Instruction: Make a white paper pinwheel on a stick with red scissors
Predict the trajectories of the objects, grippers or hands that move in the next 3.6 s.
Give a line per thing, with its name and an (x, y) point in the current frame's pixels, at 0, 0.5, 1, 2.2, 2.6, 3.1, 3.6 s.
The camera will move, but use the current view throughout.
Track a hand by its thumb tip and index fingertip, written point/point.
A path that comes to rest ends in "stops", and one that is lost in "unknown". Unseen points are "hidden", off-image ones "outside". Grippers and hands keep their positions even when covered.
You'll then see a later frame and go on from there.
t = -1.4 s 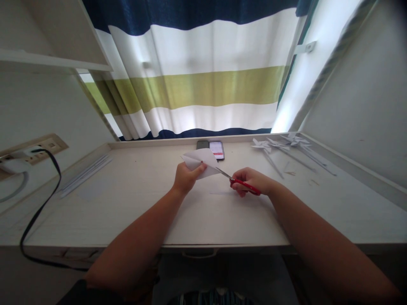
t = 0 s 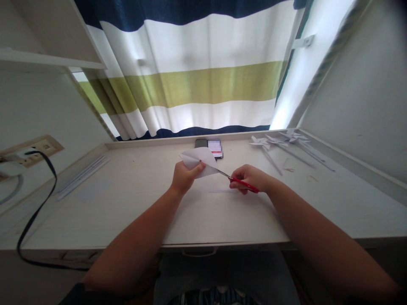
red-handled scissors: (235, 180) (235, 179) (235, 181) (233, 182) (233, 182) (233, 179) (240, 170)
right hand: (229, 187)/(235, 189) (228, 189)/(236, 188) (229, 191)/(235, 188) (226, 192)/(234, 189) (224, 190)/(234, 189) (225, 188)/(234, 187) (239, 174)/(243, 174)

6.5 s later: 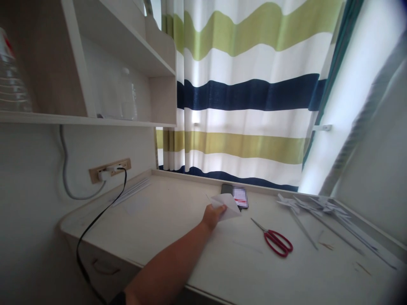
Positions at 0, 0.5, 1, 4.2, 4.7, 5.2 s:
white creased paper square: (226, 205) (223, 206) (229, 209) (234, 231) stops

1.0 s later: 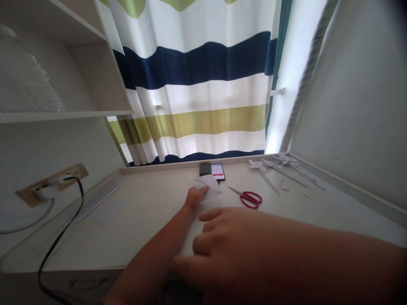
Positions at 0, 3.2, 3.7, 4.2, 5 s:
white creased paper square: (208, 186) (216, 203) (216, 203) (216, 203) (212, 184)
red-handled scissors: (245, 197) (245, 197) (245, 197) (245, 197) (232, 173)

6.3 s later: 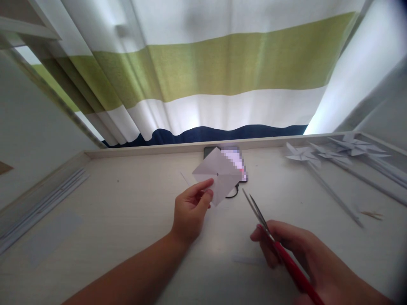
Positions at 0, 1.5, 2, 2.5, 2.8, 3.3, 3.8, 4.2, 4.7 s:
white creased paper square: (218, 175) (223, 170) (226, 173) (226, 173) (226, 172) (225, 172) (226, 174) (226, 174) (228, 178)
red-handled scissors: (273, 241) (267, 241) (268, 243) (267, 243) (266, 243) (265, 242) (267, 247) stops
left hand: (213, 191)/(212, 182) (231, 212)/(219, 183) (235, 214)/(223, 185) (236, 214)/(223, 186) (236, 215)/(223, 186) (234, 215)/(221, 187) (237, 218)/(226, 191) (230, 215)/(234, 211) (235, 221)/(238, 218)
right hand: outside/(255, 237) (256, 259)/(258, 272) (256, 259)/(266, 282) (254, 259)/(263, 279) (252, 264)/(266, 278) (251, 266)/(266, 276) (253, 272)/(269, 281) stops

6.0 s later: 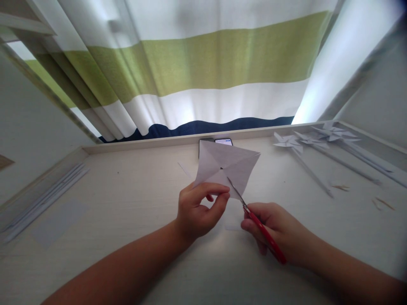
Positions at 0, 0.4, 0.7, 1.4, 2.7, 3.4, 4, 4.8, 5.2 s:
white creased paper square: (223, 168) (222, 168) (222, 168) (206, 159) (232, 177) (245, 178) (242, 185) (241, 189) (242, 189)
red-handled scissors: (252, 215) (251, 214) (251, 214) (250, 204) (277, 181) stops
left hand: (226, 195)/(229, 193) (226, 194)/(229, 192) (225, 194)/(228, 192) (210, 176)/(209, 175) (228, 203)/(233, 199) (221, 188)/(217, 173) (229, 194)/(224, 195) (223, 194)/(221, 199) (227, 191)/(219, 196)
right hand: (236, 223)/(252, 235) (236, 222)/(252, 234) (236, 223)/(252, 233) (243, 212)/(255, 216) (251, 190)/(248, 188) (258, 188)/(248, 184) (254, 194)/(246, 192) (253, 196)/(242, 188) (250, 208)/(240, 197)

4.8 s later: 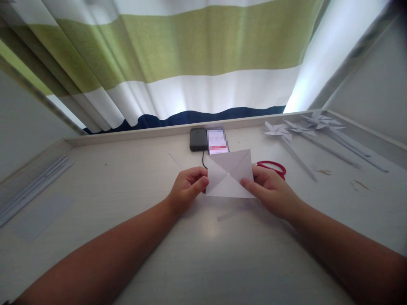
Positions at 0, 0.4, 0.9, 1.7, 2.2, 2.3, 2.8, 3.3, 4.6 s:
white creased paper square: (229, 174) (229, 174) (229, 173) (215, 167) (209, 161) (207, 160) (197, 152) (191, 151) (196, 154)
red-handled scissors: (265, 168) (265, 168) (265, 168) (259, 166) (259, 175) (256, 174) (245, 180) (243, 195) (237, 200)
left hand: (210, 178)/(209, 185) (215, 176)/(208, 182) (216, 187)/(214, 187) (208, 174)/(206, 181) (202, 168)/(202, 176) (201, 166)/(202, 172) (196, 162)/(198, 165) (192, 162)/(196, 166) (199, 166)/(203, 170)
right hand: (239, 180)/(230, 174) (237, 192)/(228, 182) (237, 179)/(236, 184) (260, 171)/(262, 170) (258, 176)/(268, 179) (254, 176)/(262, 177) (238, 193)/(238, 193) (234, 210)/(234, 202) (224, 213)/(237, 213)

